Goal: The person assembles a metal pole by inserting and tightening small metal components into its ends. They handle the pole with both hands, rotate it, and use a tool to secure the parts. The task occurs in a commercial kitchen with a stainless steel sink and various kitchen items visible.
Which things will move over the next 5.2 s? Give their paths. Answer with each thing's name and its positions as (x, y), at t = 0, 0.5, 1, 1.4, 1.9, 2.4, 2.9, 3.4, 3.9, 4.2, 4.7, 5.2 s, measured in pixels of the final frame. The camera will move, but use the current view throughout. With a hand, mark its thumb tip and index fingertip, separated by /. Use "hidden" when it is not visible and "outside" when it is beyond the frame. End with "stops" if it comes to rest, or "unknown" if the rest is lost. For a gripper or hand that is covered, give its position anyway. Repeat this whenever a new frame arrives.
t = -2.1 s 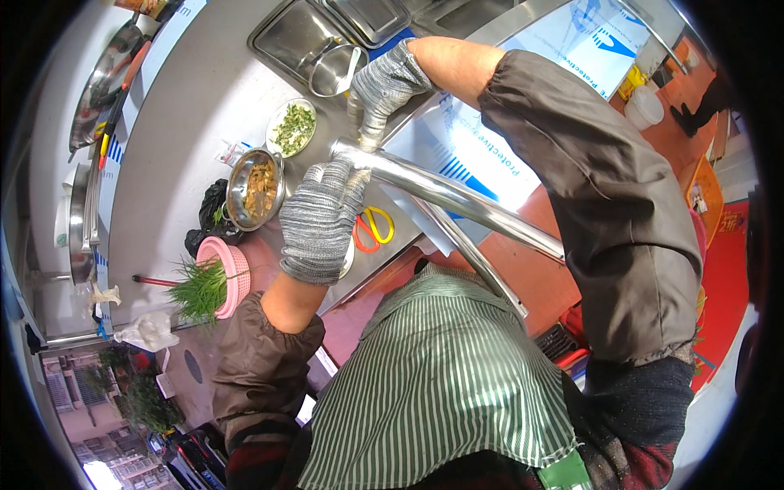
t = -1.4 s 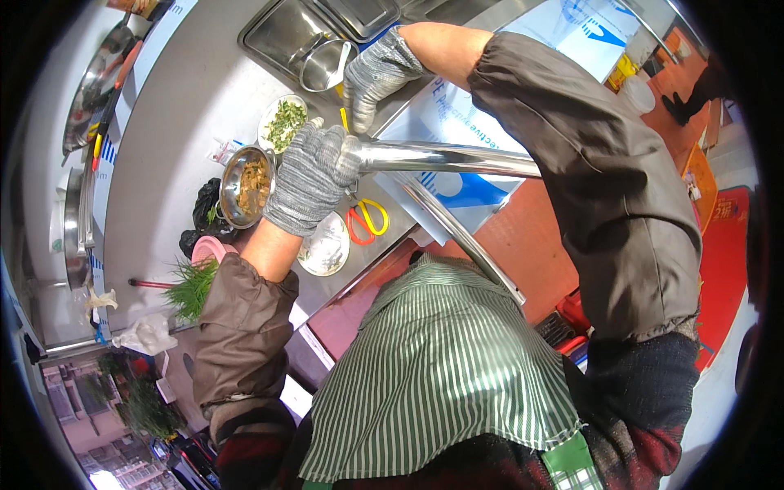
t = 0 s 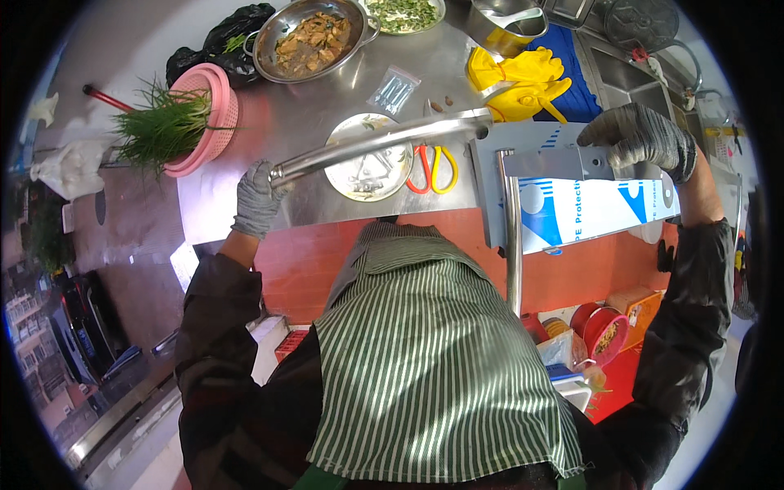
stainless steel pole: (382, 137) (385, 74) (388, 67) (388, 67) (388, 67) (388, 67) (388, 67) (388, 67) (374, 72) (391, 75) (397, 73) (408, 76)
steel shelf with protective film: (582, 181) (576, 190) (572, 188) (606, 199) (654, 187) (626, 179) (597, 164) (584, 160) stops
left hand: (293, 186)/(273, 164) (329, 132)/(313, 130) (435, 118)/(440, 107) (563, 143)/(590, 118) (576, 136)/(592, 123) (594, 140)/(602, 149) (467, 90)/(473, 109) (366, 141)/(362, 119) (322, 125)/(313, 106) (344, 128)/(351, 124) (365, 146)/(358, 112) (356, 129)/(365, 124)
right hand: (610, 171)/(586, 141) (596, 152)/(587, 154) (588, 159)/(583, 162) (585, 168)/(575, 157) (568, 158)/(571, 153) (575, 159)/(570, 147) (600, 172)/(599, 121) (594, 185)/(628, 152) (574, 215)/(612, 172) (371, 140)/(374, 138) (371, 117)/(357, 129) (387, 113)/(369, 117)

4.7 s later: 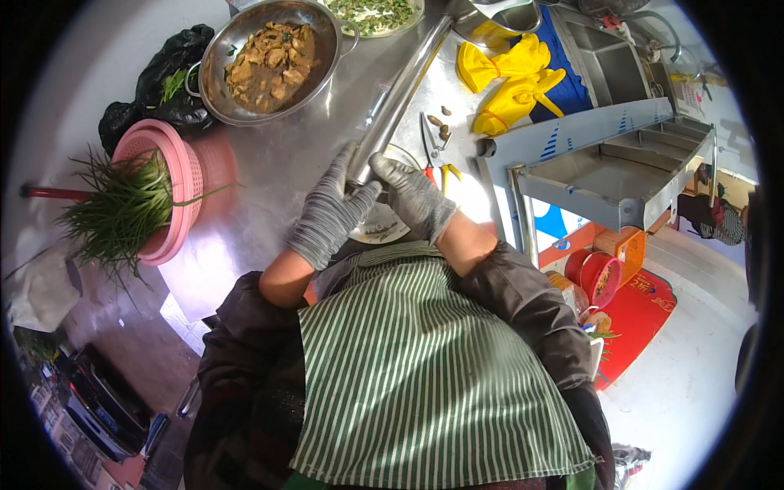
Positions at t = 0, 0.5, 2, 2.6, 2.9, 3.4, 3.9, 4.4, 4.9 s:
stainless steel pole: (399, 98) (414, 101) (454, 99) stops
metal connector with bolt: (355, 187) (369, 181) (308, 138) (304, 144) (315, 149) (351, 195) (340, 187) (375, 199) (421, 199)
left hand: (374, 190)/(354, 147) (360, 171)/(366, 161) (304, 148)/(307, 130) (304, 149)/(299, 140) (318, 158)/(310, 144) (353, 205)/(350, 186) (338, 197)/(336, 179) (368, 206)/(376, 186) (414, 208)/(421, 187)
right hand: (376, 156)/(359, 169) (400, 153)/(373, 155) (459, 193)/(481, 168) (469, 195)/(486, 169) (388, 183)/(393, 139) (368, 206)/(365, 189) (379, 205)/(376, 188) (383, 206)/(383, 188) (417, 211)/(425, 197)

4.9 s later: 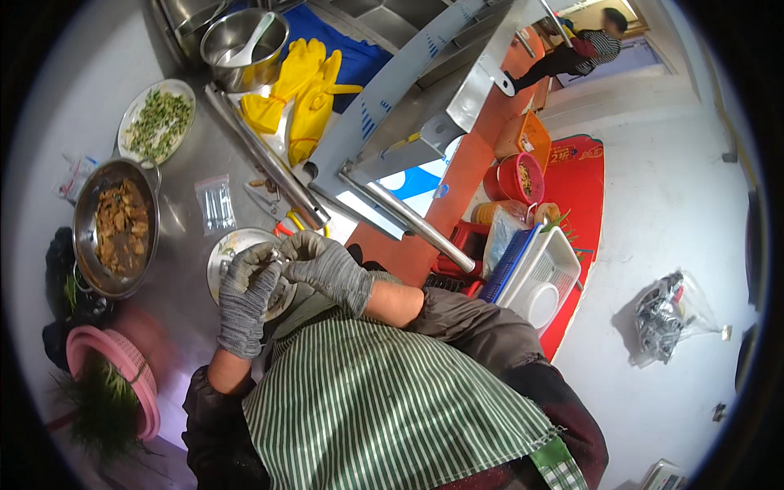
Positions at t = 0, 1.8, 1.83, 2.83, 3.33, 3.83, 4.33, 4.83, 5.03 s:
stainless steel pole: (266, 159) (268, 157) (271, 153) (271, 146) (261, 151) (269, 158) (267, 164) (253, 185) (263, 197)
metal connector with bolt: (277, 260) (233, 271) (236, 274) (263, 279) (265, 271) (270, 262) (273, 265) (309, 312) (303, 300)
left hand: (276, 272)/(271, 251) (222, 278)/(222, 261) (225, 281)/(226, 264) (252, 282)/(248, 264) (265, 277)/(259, 257) (268, 266)/(265, 240) (271, 272)/(274, 248) (312, 314)/(322, 291) (306, 305)/(317, 291)
right hand: (281, 271)/(281, 255) (285, 234)/(292, 208) (284, 235)/(291, 208) (248, 163)/(291, 110) (234, 186)/(279, 113) (238, 187)/(280, 116) (241, 189)/(273, 133) (267, 254)/(257, 210) (306, 287)/(296, 237)

